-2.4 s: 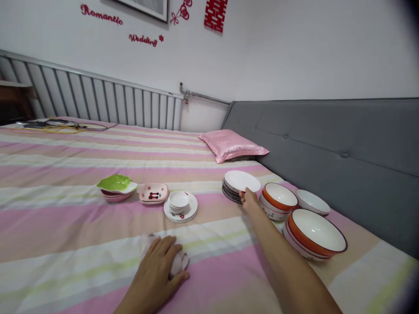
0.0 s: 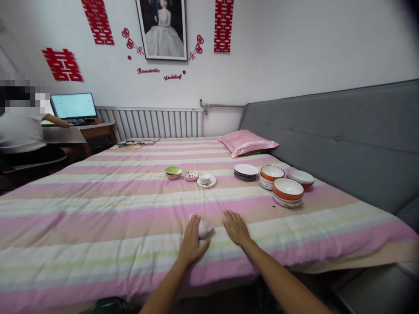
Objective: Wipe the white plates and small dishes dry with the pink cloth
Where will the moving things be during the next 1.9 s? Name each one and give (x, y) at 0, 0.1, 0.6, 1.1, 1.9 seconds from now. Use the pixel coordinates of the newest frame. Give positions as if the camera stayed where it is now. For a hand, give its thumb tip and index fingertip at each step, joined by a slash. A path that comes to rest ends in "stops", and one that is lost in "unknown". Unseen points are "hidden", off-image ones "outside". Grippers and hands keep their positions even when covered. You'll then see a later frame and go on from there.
left hand: (207, 238)/(200, 218) (206, 241)/(197, 220) (175, 238)/(168, 224) (167, 241)/(161, 227) (164, 241)/(159, 229)

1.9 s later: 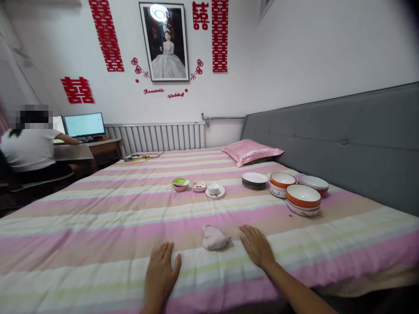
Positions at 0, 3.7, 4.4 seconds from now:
small white dish: (213, 187) (211, 189) (194, 200)
stack of small white dishes: (213, 190) (211, 192) (194, 202)
left hand: (179, 256)/(172, 244) (188, 202)/(191, 207) (188, 203)/(188, 204)
right hand: (243, 236)/(241, 228) (208, 185)/(209, 185) (194, 197)/(196, 197)

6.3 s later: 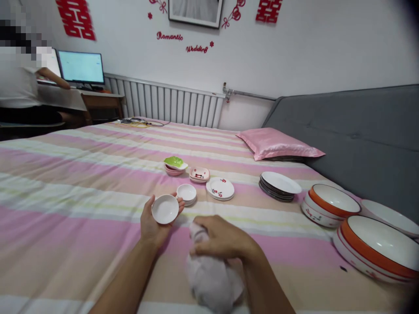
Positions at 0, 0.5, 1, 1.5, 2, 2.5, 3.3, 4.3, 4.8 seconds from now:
pale pink cloth: (213, 275) (259, 214) (219, 207) (208, 207) (206, 220) (213, 242) (216, 243) (227, 215) (208, 227)
small white dish: (165, 209) (210, 208) (204, 211) (204, 211) (201, 213) (200, 214) (200, 218) (209, 219) (207, 218)
left hand: (158, 197)/(174, 194) (204, 191)/(217, 194) (200, 196)/(206, 196) (200, 196)/(209, 199) (199, 197)/(209, 203) (200, 197)/(205, 199) (199, 200)/(203, 203) (202, 199)/(218, 210) (200, 197)/(216, 207)
right hand: (194, 253)/(196, 237) (255, 191)/(258, 191) (212, 205)/(217, 200) (209, 206)/(203, 203) (208, 224)/(197, 223) (206, 206)/(200, 202) (205, 209)/(199, 205) (226, 192)/(226, 192) (213, 217)/(200, 207)

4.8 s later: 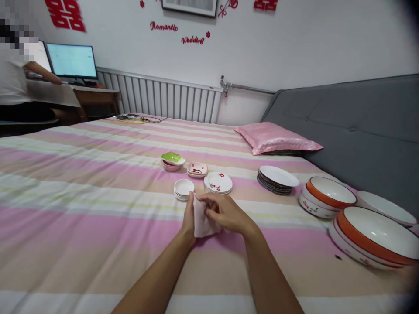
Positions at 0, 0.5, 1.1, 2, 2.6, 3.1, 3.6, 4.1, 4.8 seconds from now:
pale pink cloth: (204, 220) (211, 218) (223, 209) (212, 209) (216, 211) (214, 205) (210, 212) (209, 210) (217, 218)
small white dish: (203, 211) (201, 209) (214, 200) (208, 205) (209, 197) (205, 192) (203, 197) (201, 193) (209, 195)
left hand: (196, 191)/(212, 200) (198, 192)/(214, 200) (216, 206)/(217, 203) (210, 215)/(213, 209) (214, 204)/(215, 201) (210, 199)/(209, 191) (202, 203)/(204, 205) (206, 196)/(208, 201) (208, 200)/(209, 208)
right hand: (209, 210)/(196, 200) (209, 204)/(199, 204) (226, 192)/(219, 188) (216, 204)/(202, 199) (220, 196)/(207, 187) (216, 190)/(209, 190) (212, 195)/(207, 196) (212, 194)/(203, 186) (220, 191)/(212, 187)

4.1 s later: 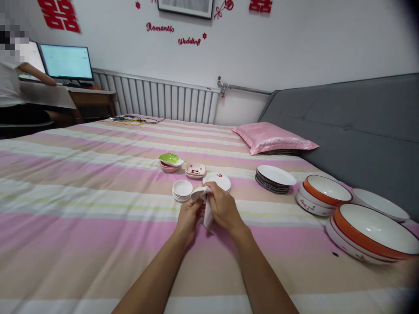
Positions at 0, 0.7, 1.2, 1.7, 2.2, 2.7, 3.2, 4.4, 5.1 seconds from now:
pale pink cloth: (208, 211) (215, 219) (215, 218) (209, 215) (217, 218) (216, 209) (222, 209) (224, 222) (236, 216)
small white dish: (199, 194) (207, 196) (202, 197) (198, 191) (206, 200) (204, 199) (206, 201) stops
right hand: (210, 194)/(202, 187) (218, 191)/(210, 188) (215, 194)/(206, 189) (212, 193)/(206, 189) (219, 194)/(212, 193) (221, 191)/(218, 180) (230, 183)/(225, 179) (215, 188)/(214, 191) (229, 181)/(226, 185)

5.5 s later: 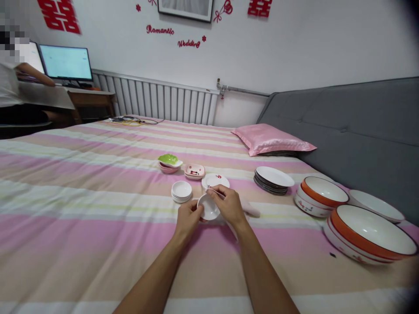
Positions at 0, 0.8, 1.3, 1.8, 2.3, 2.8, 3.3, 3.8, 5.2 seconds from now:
pale pink cloth: (230, 215) (229, 214) (231, 221) (232, 222) (231, 223) (240, 210) (240, 209) (239, 208) (223, 222)
right hand: (211, 190)/(208, 193) (212, 200)/(209, 193) (213, 200)/(208, 198) (218, 197)/(214, 196) (212, 201)/(207, 197) (211, 198)/(204, 198) (211, 197)/(205, 198) (211, 194)/(206, 195) (208, 195)/(201, 186)

